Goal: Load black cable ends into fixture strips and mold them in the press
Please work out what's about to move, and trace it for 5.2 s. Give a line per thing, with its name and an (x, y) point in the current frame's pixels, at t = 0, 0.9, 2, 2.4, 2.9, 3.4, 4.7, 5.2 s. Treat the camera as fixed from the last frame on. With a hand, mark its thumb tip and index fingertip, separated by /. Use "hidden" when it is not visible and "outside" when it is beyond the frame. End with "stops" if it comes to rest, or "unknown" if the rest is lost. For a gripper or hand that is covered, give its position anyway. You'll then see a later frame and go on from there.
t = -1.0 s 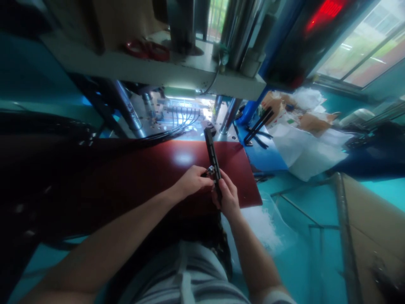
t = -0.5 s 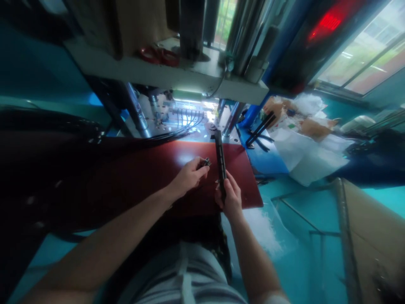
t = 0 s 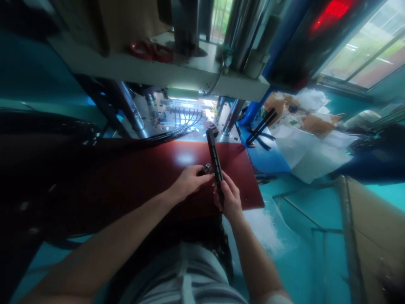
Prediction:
black fixture strip: (215, 163) (210, 163) (210, 163) (214, 163) (210, 164) (209, 164) (202, 167) (206, 167)
bunch of black cables: (202, 171) (205, 173) (201, 168) (193, 163) (194, 166) (197, 168) (188, 168) (190, 168)
left hand: (215, 175)/(210, 178) (213, 178)/(210, 184) (210, 169)/(207, 175) (200, 159)/(198, 160) (203, 162)/(199, 169) (206, 165)/(201, 176) (198, 162)/(190, 167) (192, 158)/(189, 163)
right hand: (222, 181)/(218, 170) (219, 181)/(214, 170) (217, 181)/(213, 170) (221, 180)/(217, 169) (219, 181)/(214, 171) (218, 182)/(213, 171) (212, 183)/(208, 172) (216, 182)/(211, 172)

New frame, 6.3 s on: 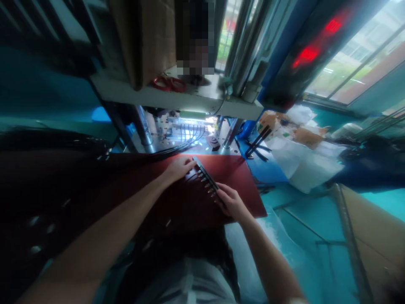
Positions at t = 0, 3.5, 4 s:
black fixture strip: (208, 177) (218, 196) (218, 196)
black fixture strip: (190, 125) (192, 143) (238, 153)
bunch of black cables: (194, 177) hidden (190, 199)
bunch of black cables: (179, 147) (199, 175) (208, 205)
left hand: (197, 162)/(193, 168) (212, 170)/(213, 176) (234, 236)/(227, 252)
right hand: (217, 189)/(211, 184) (223, 138)/(221, 141) (263, 160)/(259, 166)

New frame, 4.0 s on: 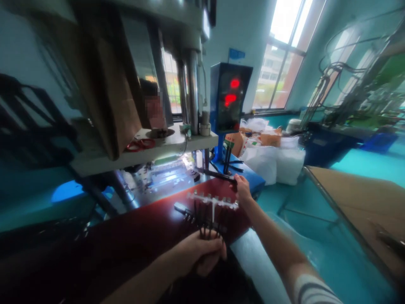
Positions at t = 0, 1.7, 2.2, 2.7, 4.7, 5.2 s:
black fixture strip: (193, 216) (192, 221) (192, 218) (192, 215) (172, 167) (168, 169)
black fixture strip: (216, 175) (212, 196) stops
bunch of black cables: (185, 226) (185, 226) (185, 226) (185, 226) (177, 197) (178, 199)
bunch of black cables: (208, 238) outside outside hidden hidden hidden
right hand: (235, 173)/(235, 178) (225, 227)/(212, 217) unknown

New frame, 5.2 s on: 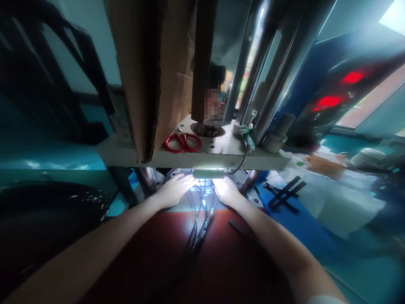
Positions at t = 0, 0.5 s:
left hand: (183, 189)/(197, 183) (207, 188)/(209, 179)

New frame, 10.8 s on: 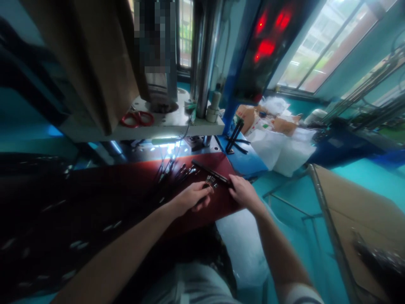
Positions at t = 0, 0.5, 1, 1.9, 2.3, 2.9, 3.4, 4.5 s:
black fixture strip: (213, 174) (219, 176) (216, 173) (219, 173) (221, 172) (219, 171) (218, 170) (214, 171)
left hand: (214, 187)/(212, 191) (207, 193)/(207, 197) (214, 195)/(209, 196) (211, 182)/(210, 185) (213, 189)/(211, 191) (216, 189)/(213, 194) (218, 188)/(215, 191) (211, 181)/(209, 184)
right hand: (229, 185)/(226, 176) (222, 195)/(224, 193) (221, 187)/(215, 197) (221, 187)/(213, 190) (223, 188)/(215, 185) (221, 187)/(213, 183) (220, 187)/(212, 184) (216, 189)/(209, 184)

